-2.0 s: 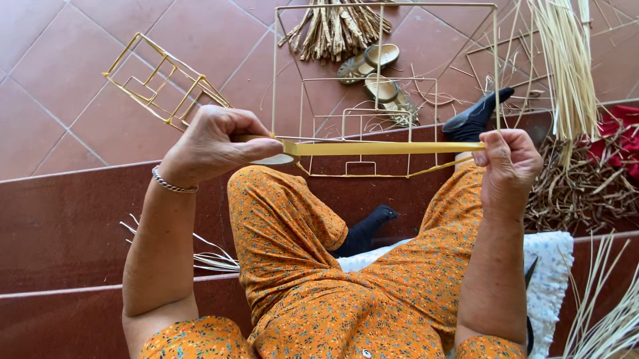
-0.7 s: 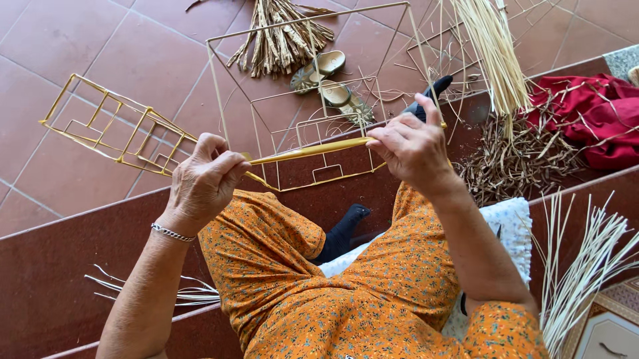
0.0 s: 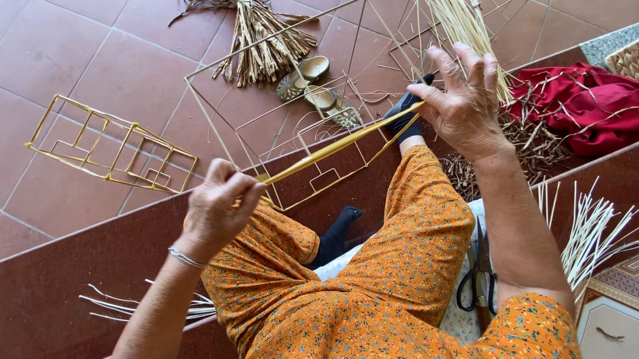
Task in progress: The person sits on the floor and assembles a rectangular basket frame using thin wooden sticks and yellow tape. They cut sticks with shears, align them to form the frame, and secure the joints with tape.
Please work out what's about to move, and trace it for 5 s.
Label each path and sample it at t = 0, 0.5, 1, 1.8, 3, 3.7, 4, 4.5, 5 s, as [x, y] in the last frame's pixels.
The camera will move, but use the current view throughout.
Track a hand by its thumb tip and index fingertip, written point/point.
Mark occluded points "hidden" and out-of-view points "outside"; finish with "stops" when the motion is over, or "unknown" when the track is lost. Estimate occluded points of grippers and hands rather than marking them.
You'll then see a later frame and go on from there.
roll of yellow tape: [250, 183] [258, 191] [257, 191] [265, 187] [268, 199] [277, 200] stops
left hand: [263, 186]/[252, 188] [274, 194]/[265, 194] [273, 193]/[268, 182] [274, 193]/[268, 190] [282, 204]/[283, 200] [276, 206]/[281, 206] [274, 208]/[279, 210] stops
right hand: [409, 111]/[412, 93] [342, 146]/[356, 148] [309, 168]/[322, 158] [312, 174]/[313, 148] [323, 171]/[298, 179] [360, 139]/[345, 137] [365, 136]/[341, 132] [379, 128]/[364, 151] [401, 106]/[397, 98]

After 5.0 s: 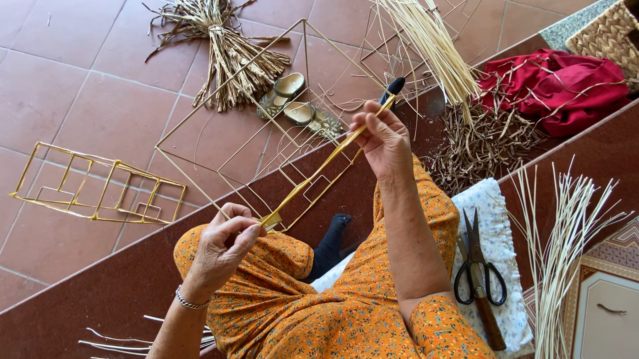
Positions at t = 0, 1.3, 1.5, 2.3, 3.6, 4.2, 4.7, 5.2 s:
large rectangular basket frame: [280, 130] [270, 135] [268, 137] [261, 141] [265, 151] [273, 143] [287, 143] [291, 140]
roll of yellow tape: [260, 223] [265, 222] [284, 221] [308, 216] [297, 249] [271, 239] [231, 236] [191, 238]
left hand: [256, 231]/[262, 230] [265, 228]/[269, 229] [285, 230]/[288, 225] [313, 226]/[314, 211] [298, 294]/[289, 272] [279, 262]/[261, 248] [236, 230]/[239, 235] [223, 233]/[199, 237]
right hand: [371, 114]/[367, 107] [347, 128]/[345, 123] [347, 117]/[345, 115] [326, 150]/[322, 141] [323, 186]/[315, 205] [335, 213]/[328, 194] [356, 202]/[353, 193] [359, 200]/[357, 191]

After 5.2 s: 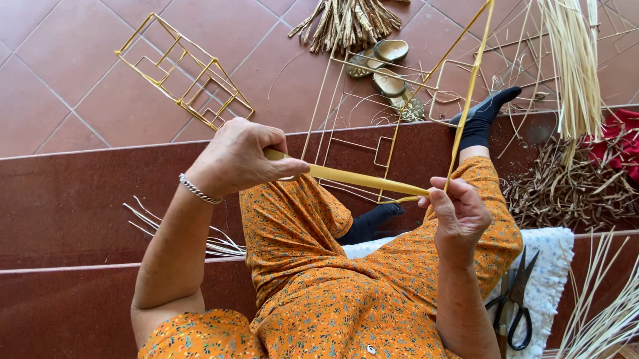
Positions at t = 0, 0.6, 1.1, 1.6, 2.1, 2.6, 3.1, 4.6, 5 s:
large rectangular basket frame: [391, 105] [394, 100] [368, 77] [359, 78] [358, 79] [359, 84] stops
roll of yellow tape: [270, 163] [288, 148] [308, 184] [313, 189] [311, 188] [316, 190] hidden [385, 211] [392, 201]
left hand: [301, 170]/[275, 165] [308, 158]/[317, 154] [368, 188]/[360, 186] [379, 194]/[370, 196] [374, 193]/[374, 187] [380, 197]/[367, 199] [382, 198]/[367, 198] [380, 250]/[384, 238] [396, 246]/[379, 230]
right hand: [437, 191]/[438, 182] [443, 182]/[444, 172] [469, 119]/[484, 117] [456, 119]/[464, 115] [421, 149]/[437, 137] [460, 122]/[451, 118] [443, 141]/[423, 142] [434, 164]/[415, 167] [429, 188]/[422, 172]

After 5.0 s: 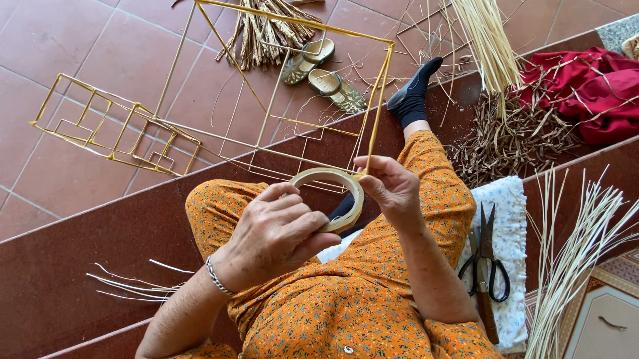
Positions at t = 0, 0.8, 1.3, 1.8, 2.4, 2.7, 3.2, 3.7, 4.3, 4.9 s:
large rectangular basket frame: [282, 98] [313, 112] [321, 109] [311, 107] [314, 104] [317, 107] [310, 110] [307, 102] [312, 101] [313, 98]
roll of yellow tape: [326, 199] [237, 188] [172, 179] [175, 170] [204, 198] [197, 199] [208, 202] [219, 205] [224, 201] [227, 201]
left hand: [339, 241]/[320, 230] [220, 184]/[227, 189] [203, 176]/[186, 180] [204, 162]/[199, 142] [264, 190]/[247, 191] [260, 194]/[252, 193] [253, 194]/[244, 196] [283, 193]/[279, 187] [291, 193]/[282, 194] [288, 193]/[282, 195]
right hand: [368, 177]/[361, 164] [423, 162]/[418, 154] [434, 159]/[430, 155] [436, 153]/[430, 150] [420, 111]/[428, 101] [360, 141]/[358, 135] [414, 109]/[428, 104] [393, 124]/[394, 112] [342, 154]/[328, 154] [322, 158]/[299, 161]

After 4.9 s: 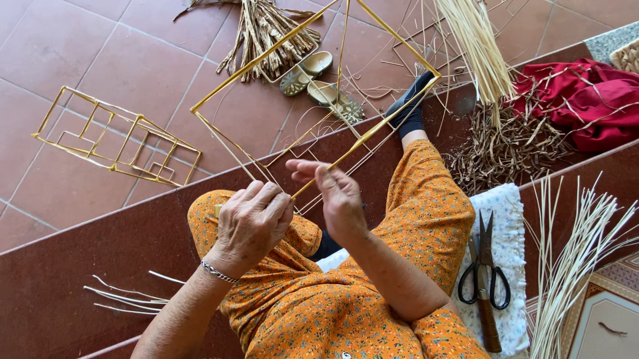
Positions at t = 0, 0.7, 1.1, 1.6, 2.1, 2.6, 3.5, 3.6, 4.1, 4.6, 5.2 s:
large rectangular basket frame: [316, 108] [315, 113] [314, 113] [311, 114] [315, 112] [318, 112] [303, 104] [304, 103] [280, 110] [294, 86] [293, 103]
roll of yellow tape: [232, 210] hidden hidden hidden hidden [247, 215] [253, 224] [250, 225] [250, 226] [259, 196] [379, 132]
left hand: [291, 202]/[286, 204] [295, 210]/[286, 208] [292, 211]/[283, 209] [289, 215]/[280, 213] [292, 212]/[285, 208] [295, 209]/[288, 198] [277, 226]/[265, 205] [274, 228]/[262, 211] [273, 228]/[265, 218] [262, 224]/[255, 212] [358, 134]/[370, 129]
right hand: [324, 167]/[302, 170] [376, 138]/[368, 129] [369, 140]/[358, 145] [382, 123]/[375, 122] [424, 91]/[412, 85] [357, 152]/[346, 150] [303, 190]/[287, 199] [304, 192]/[285, 201] [274, 225]/[275, 213] [272, 172]/[283, 172] [424, 102]/[423, 108]

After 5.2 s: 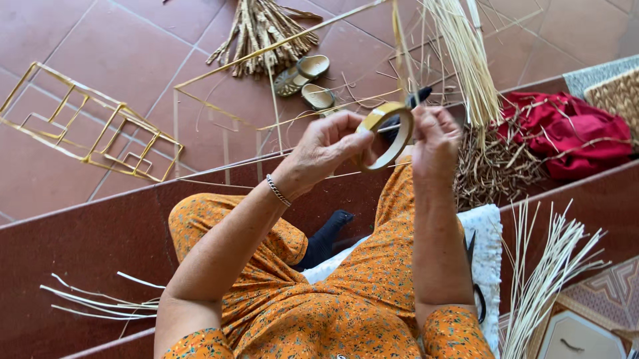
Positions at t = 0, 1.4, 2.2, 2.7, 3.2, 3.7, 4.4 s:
large rectangular basket frame: [295, 100] [309, 126] [316, 124] [315, 122] [307, 125] [317, 126] [317, 128]
roll of yellow tape: [383, 136] [237, 178] [161, 172] [183, 165] hidden hidden hidden
left hand: [364, 135]/[374, 133] [228, 166]/[229, 175] [196, 167]/[170, 170] [194, 159]/[199, 156] [221, 184]/[211, 185] [261, 215]/[247, 220] [263, 220]/[251, 222]
right hand: [421, 113]/[420, 117] [414, 153]/[416, 155] [412, 151]/[416, 155] [415, 151]/[417, 153] [436, 130]/[426, 122] [430, 116]/[441, 119] [415, 125]/[410, 122]

